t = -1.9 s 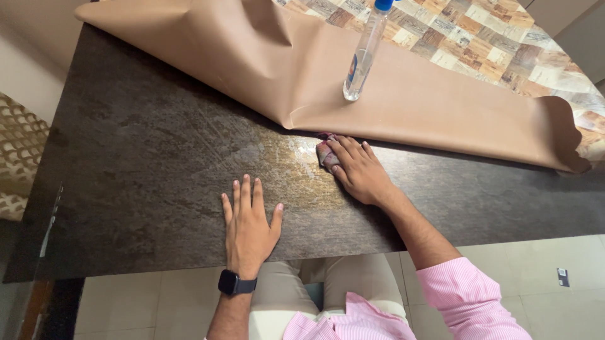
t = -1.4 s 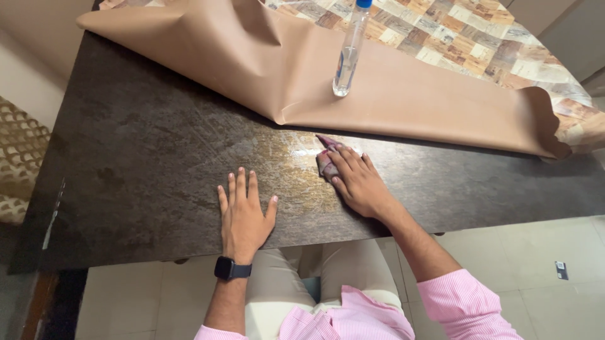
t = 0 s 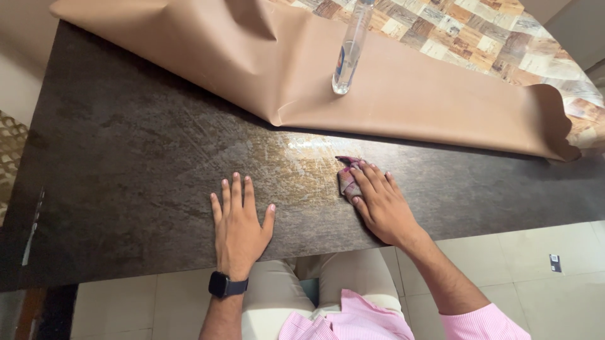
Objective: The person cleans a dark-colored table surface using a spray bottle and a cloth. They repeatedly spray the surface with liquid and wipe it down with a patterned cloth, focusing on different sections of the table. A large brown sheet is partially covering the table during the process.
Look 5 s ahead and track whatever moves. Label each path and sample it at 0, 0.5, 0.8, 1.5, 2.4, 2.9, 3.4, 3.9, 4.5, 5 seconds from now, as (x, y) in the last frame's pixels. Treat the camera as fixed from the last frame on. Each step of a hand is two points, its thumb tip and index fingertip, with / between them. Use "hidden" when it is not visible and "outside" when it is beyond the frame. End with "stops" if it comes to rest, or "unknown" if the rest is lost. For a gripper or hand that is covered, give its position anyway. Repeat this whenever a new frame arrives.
purple patterned cloth: (350, 181) (340, 154) (337, 150) (334, 152) (349, 224) (321, 209) (295, 170) (301, 186) (327, 228) (310, 211)
right hand: (356, 199)/(356, 170) (345, 168)/(345, 140) (342, 163)/(342, 134) (339, 165)/(340, 137) (359, 248)/(352, 215) (330, 231)/(321, 200) (299, 187)/(294, 157) (309, 207)/(302, 176) (337, 252)/(329, 220) (319, 232)/(310, 201)

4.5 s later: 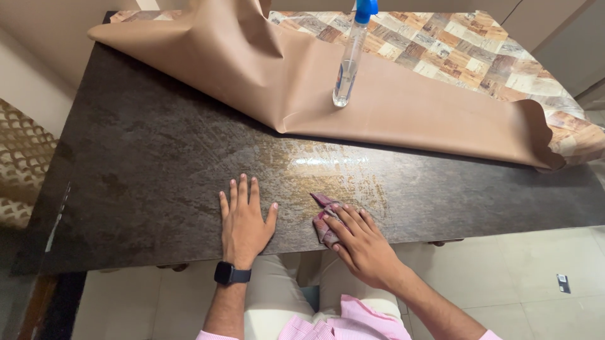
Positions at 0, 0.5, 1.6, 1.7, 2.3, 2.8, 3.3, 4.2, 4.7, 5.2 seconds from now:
purple patterned cloth: (325, 223) (310, 207) (262, 151) (263, 150) (281, 188) (313, 227) (307, 194) (306, 158) (339, 194) (360, 208)
right hand: (335, 246)/(328, 216) (318, 227)/(310, 198) (266, 164)/(260, 137) (265, 164)/(257, 141) (289, 207)/(276, 180) (322, 246)/(308, 218) (312, 208)/(303, 181) (311, 170)/(304, 147) (346, 212)/(338, 183) (365, 223)/(360, 195)

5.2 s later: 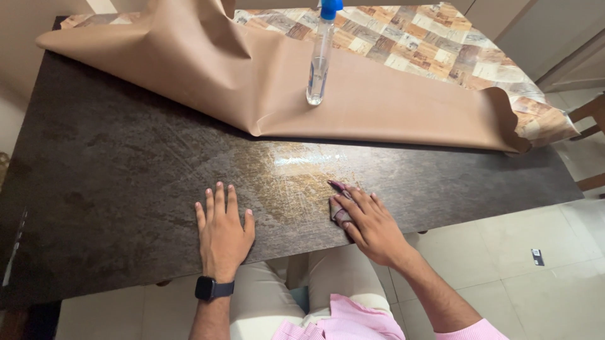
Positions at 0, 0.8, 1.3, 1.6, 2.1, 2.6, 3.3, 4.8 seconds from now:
purple patterned cloth: (340, 208) (327, 159) (324, 157) (326, 180) (340, 207) (325, 183) (305, 154) (296, 193)
right hand: (346, 223)/(339, 195) (332, 171)/(328, 145) (328, 168)/(323, 143) (331, 194)/(325, 167) (346, 223)/(339, 195) (330, 197)/(324, 170) (309, 164)/(304, 140) (302, 206)/(292, 180)

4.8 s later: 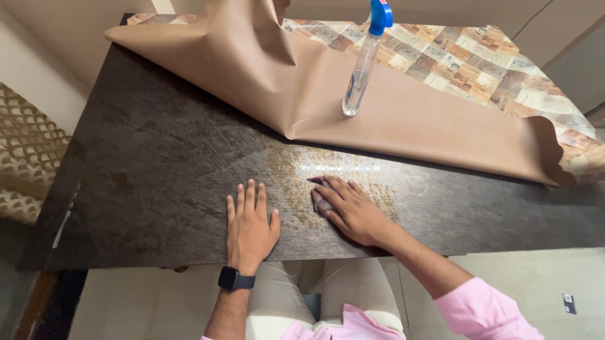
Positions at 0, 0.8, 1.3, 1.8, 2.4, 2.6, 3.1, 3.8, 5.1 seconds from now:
purple patterned cloth: (321, 199) (298, 166) (309, 212) (320, 237) (296, 205) (283, 184) (274, 170) (319, 223) (353, 169)
right hand: (326, 213)/(319, 186) (301, 180)/(294, 155) (316, 228)/(305, 201) (328, 256)/(316, 228) (302, 220)/(291, 192) (287, 197)/(280, 172) (276, 184)/(271, 159) (325, 241)/(317, 212) (356, 178)/(354, 154)

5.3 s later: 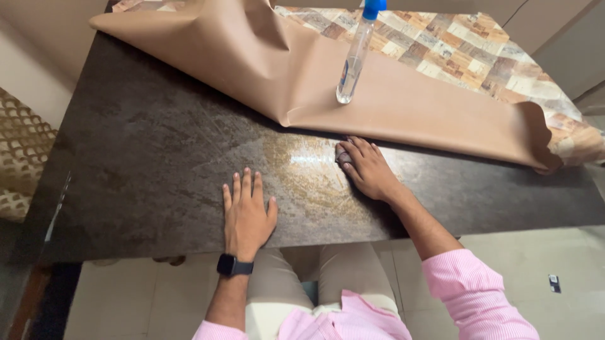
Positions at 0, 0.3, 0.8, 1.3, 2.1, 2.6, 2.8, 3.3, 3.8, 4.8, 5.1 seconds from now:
purple patterned cloth: (344, 157) (328, 170) (336, 211) (329, 192) (286, 159) (302, 212) (302, 215) (281, 191) (254, 147) (264, 194) (278, 225)
left hand: (272, 199)/(255, 173) (272, 197)/(256, 172) (270, 197)/(254, 171) (271, 199)/(254, 174) (271, 200)/(255, 173) (268, 199)/(255, 173) (266, 200)/(255, 172) (258, 206)/(244, 177) (250, 206)/(235, 178) (240, 205)/(229, 178) (239, 206)/(228, 180)
right hand: (346, 165)/(344, 141) (330, 182)/(326, 157) (340, 225)/(336, 195) (333, 205)/(329, 177) (289, 172)/(283, 148) (309, 229)/(297, 201) (310, 233)/(299, 204) (289, 205)/(277, 180) (258, 159)/(250, 135) (272, 209)/(258, 183) (289, 239)/(272, 214)

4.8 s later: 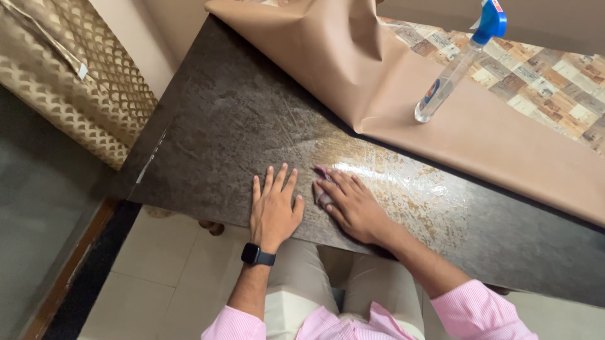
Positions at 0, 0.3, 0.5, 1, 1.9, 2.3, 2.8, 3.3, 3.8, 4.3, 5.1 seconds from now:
purple patterned cloth: (323, 192) (330, 225) (329, 221) (306, 162) (300, 151) (316, 206) (336, 212) stops
clear spray bottle with blue nozzle: (452, 74) (452, 74) (452, 74) (452, 74) (452, 74) (452, 74) (452, 74) (442, 77) (398, 101) (351, 146) (358, 146)
left hand: (298, 196)/(294, 169) (297, 197)/(293, 170) (298, 196)/(291, 171) (300, 198)/(288, 171) stops
right hand: (328, 208)/(321, 180) (338, 242)/(328, 213) (334, 237)/(325, 208) (307, 174)/(305, 149) (305, 164)/(298, 138) (324, 225)/(311, 196) (412, 121)/(447, 95) (442, 48)/(476, 24) (387, 75)/(392, 50) (334, 109)/(334, 101) (333, 100)/(338, 106)

